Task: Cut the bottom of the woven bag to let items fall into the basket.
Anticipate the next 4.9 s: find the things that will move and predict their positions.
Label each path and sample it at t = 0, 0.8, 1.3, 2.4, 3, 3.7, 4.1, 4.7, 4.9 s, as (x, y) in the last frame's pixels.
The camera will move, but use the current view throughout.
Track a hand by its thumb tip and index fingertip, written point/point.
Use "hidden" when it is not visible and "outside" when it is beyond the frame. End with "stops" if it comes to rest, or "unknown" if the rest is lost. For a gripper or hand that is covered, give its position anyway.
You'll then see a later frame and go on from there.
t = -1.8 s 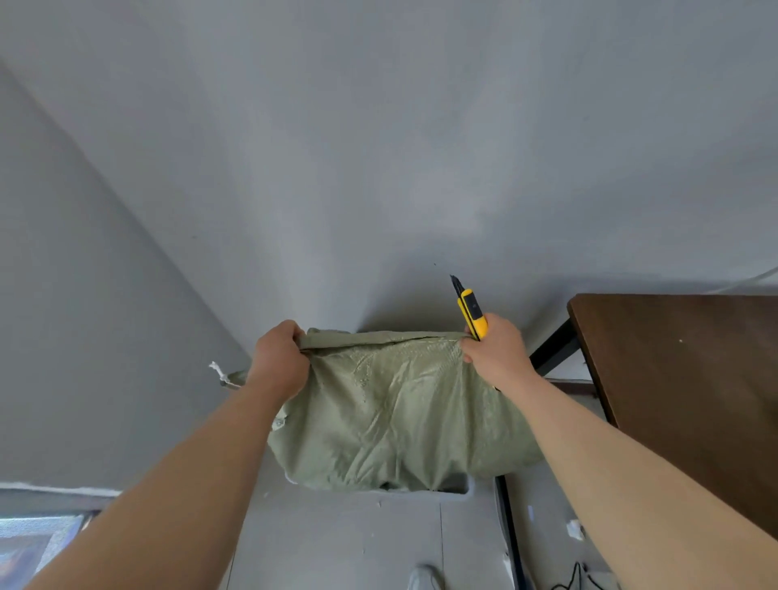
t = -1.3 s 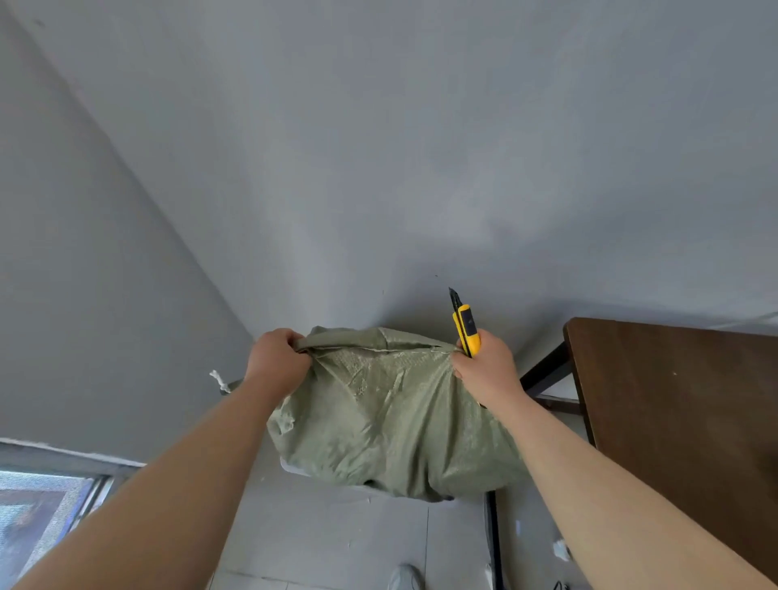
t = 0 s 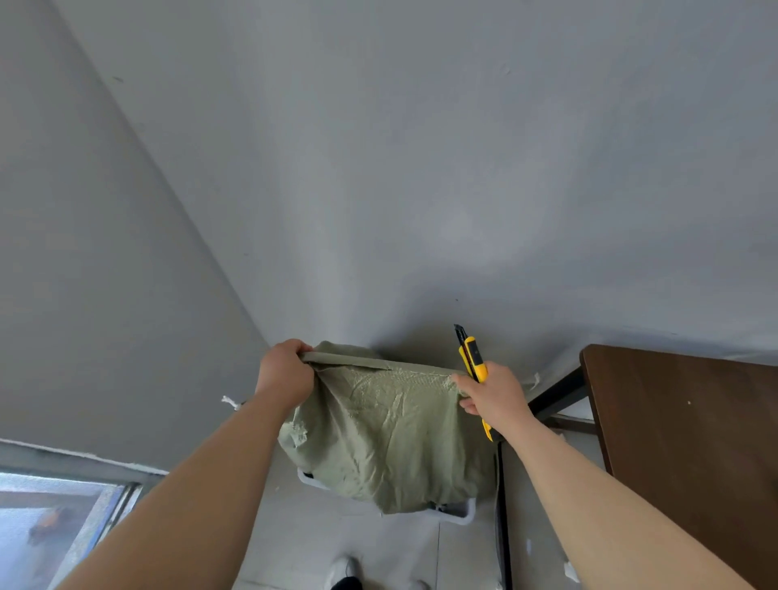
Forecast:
green woven bag: (389, 429) (371, 408) (371, 412) (373, 410) (374, 408) (381, 400) (378, 404) (383, 395) (387, 392)
yellow and black utility knife: (477, 372) (495, 344) (491, 352) (504, 336) (509, 334) (529, 320) (520, 324) (534, 302) (542, 292)
left hand: (294, 366)/(313, 356) (293, 328)/(305, 322) (284, 336)/(307, 336) (323, 334)/(312, 338) (313, 318)/(308, 327) (312, 298)/(308, 307) (305, 302)/(308, 310) (309, 273)/(308, 282) (311, 263)/(311, 271)
right hand: (454, 378)/(468, 386) (469, 358)/(479, 357) (467, 380)/(478, 367) (474, 345)/(490, 351) (474, 343)/(494, 349) (487, 327)/(505, 332) (483, 327)/(503, 331) (496, 307)/(511, 308) (505, 299)/(518, 300)

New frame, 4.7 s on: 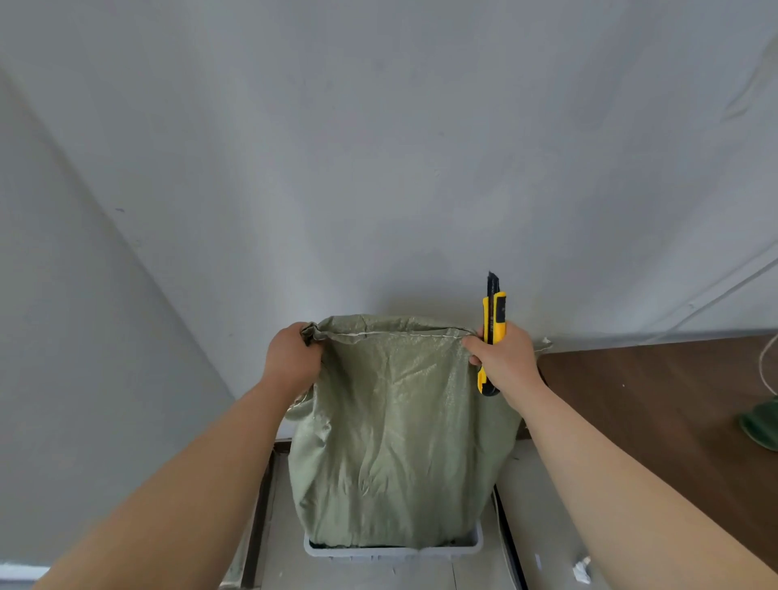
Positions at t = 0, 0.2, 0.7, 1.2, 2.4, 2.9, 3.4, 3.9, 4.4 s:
green woven bag: (395, 432) (398, 428) (396, 427) (398, 418) (401, 402) (402, 402) (414, 423) (404, 424) (395, 412)
yellow and black utility knife: (492, 332) (496, 324) (495, 319) (498, 296) (518, 245) (512, 243) (500, 300) (503, 296) (513, 269)
left hand: (312, 344)/(315, 351) (313, 335)/(317, 342) (316, 326)/(318, 335) (309, 308)/(315, 313) (299, 260)/(301, 269) (303, 256)/(307, 267) (309, 280)/(318, 277) (345, 327)/(322, 292) (313, 279)/(316, 277)
right hand: (466, 341)/(477, 340) (471, 334)/(481, 333) (470, 327)/(479, 327) (472, 304)/(481, 304) (483, 254)/(498, 252) (479, 253)/(495, 251) (478, 315)/(493, 312) (468, 327)/(489, 304) (467, 288)/(496, 280)

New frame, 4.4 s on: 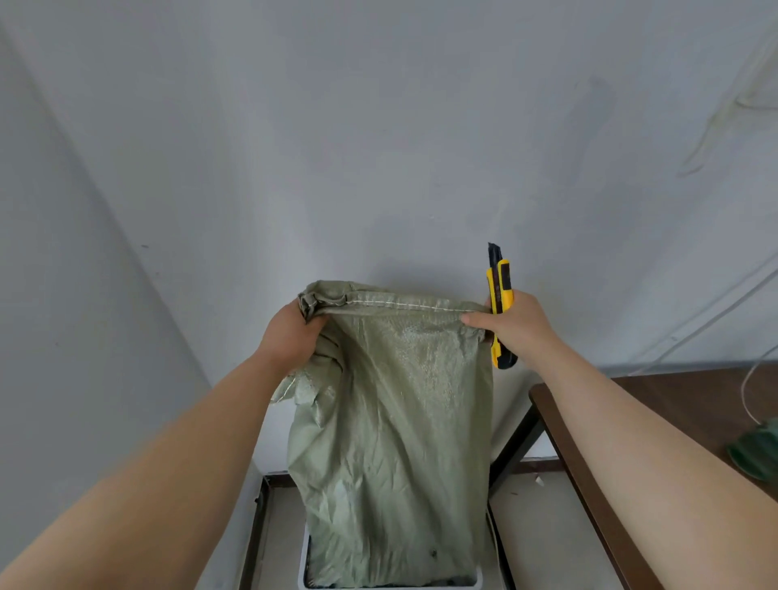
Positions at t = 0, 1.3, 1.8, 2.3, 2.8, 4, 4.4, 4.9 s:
green woven bag: (395, 435) (387, 402) (383, 393) (392, 379) (390, 358) (390, 365) (389, 284) (378, 340)
yellow and black utility knife: (502, 303) (507, 247) (514, 235) (531, 216) (545, 194) (537, 198) (584, 100) (555, 172)
left hand: (321, 311)/(323, 309) (321, 270)/(322, 268) (307, 256)/(309, 256) (326, 244)/(327, 242) (318, 230)/(323, 217) (291, 247)/(297, 249) (287, 129)/(318, 92) (307, 237)/(284, 215)
right hand: (460, 320)/(487, 313) (467, 255)/(494, 253) (464, 249)/(495, 245) (480, 225)/(516, 225) (493, 213)/(526, 198) (484, 209)/(501, 214) (518, 106)/(535, 107) (494, 187)/(523, 182)

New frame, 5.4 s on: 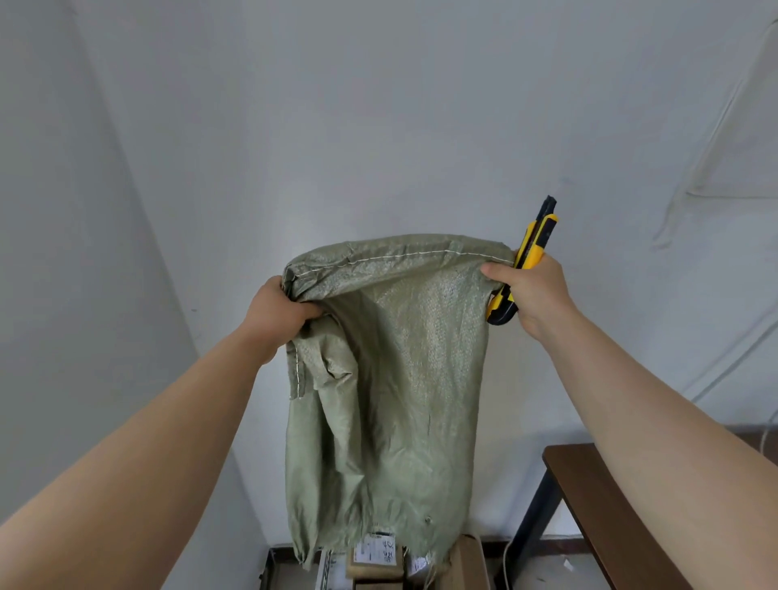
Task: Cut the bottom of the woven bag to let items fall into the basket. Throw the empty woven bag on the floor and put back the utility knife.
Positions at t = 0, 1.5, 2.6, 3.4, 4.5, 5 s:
green woven bag: (389, 389) outside outside (406, 349) (330, 220) (252, 243)
yellow and black utility knife: (528, 257) (190, 554) (309, 460) (550, 110) outside outside
right hand: (474, 270)/(496, 268) outside (239, 547)/(273, 496) (490, 137)/(525, 136) outside outside

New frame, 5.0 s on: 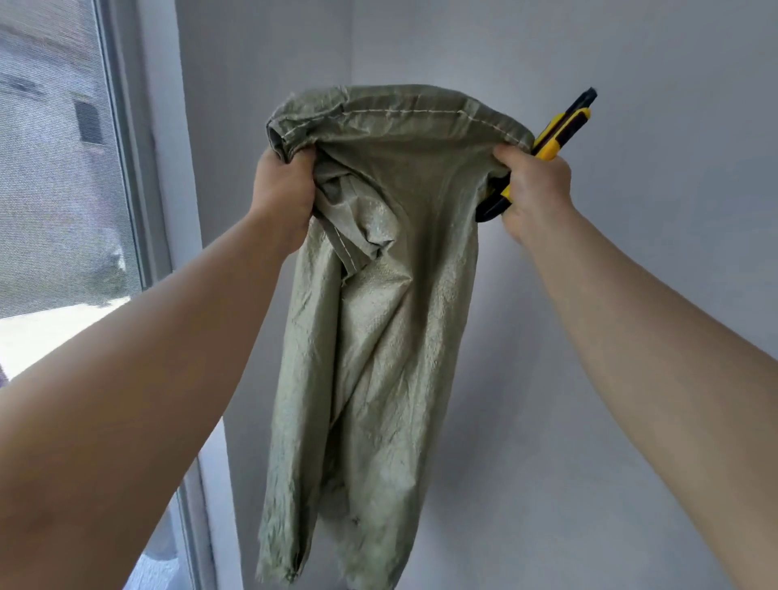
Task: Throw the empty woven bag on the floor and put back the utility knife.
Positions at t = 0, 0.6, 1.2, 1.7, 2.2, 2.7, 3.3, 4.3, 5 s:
green woven bag: (381, 304) (151, 397) hidden hidden hidden hidden hidden hidden hidden
yellow and black utility knife: (543, 148) (287, 203) outside hidden hidden hidden hidden hidden hidden
left hand: (314, 151)/(325, 143) outside unknown
right hand: (491, 151)/(504, 156) (233, 203)/(242, 201) outside unknown

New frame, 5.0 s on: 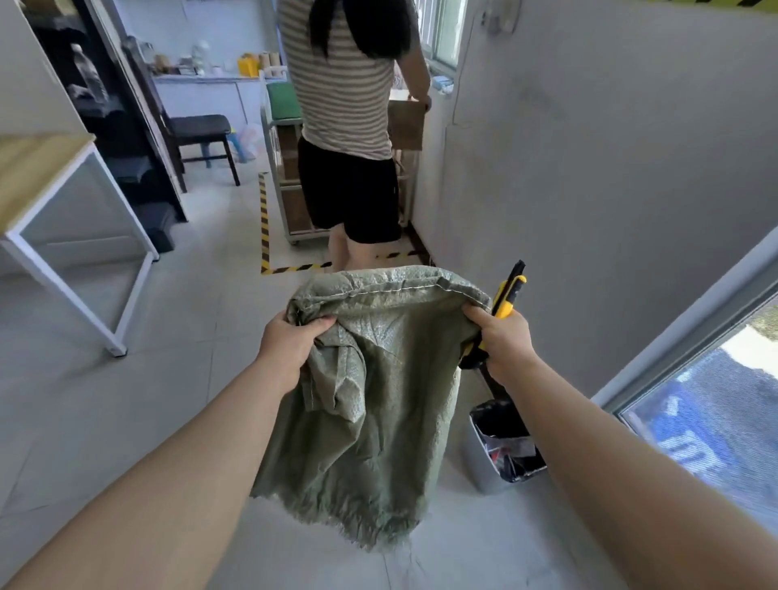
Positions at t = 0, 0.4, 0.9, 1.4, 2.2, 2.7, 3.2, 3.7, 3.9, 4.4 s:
green woven bag: (368, 395) (387, 443) (391, 489) (394, 499) (478, 564) hidden hidden hidden hidden hidden
yellow and black utility knife: (500, 310) (473, 406) (451, 478) (454, 490) outside hidden hidden hidden hidden hidden
left hand: (340, 316)/(327, 309) (349, 415)/(343, 416) (367, 467)/(363, 470) (384, 474)/(357, 468) (619, 512)/(610, 503) unknown
right hand: (461, 306)/(468, 312) (440, 408)/(453, 410) (429, 486)/(438, 487) (434, 492)/(444, 496) outside unknown

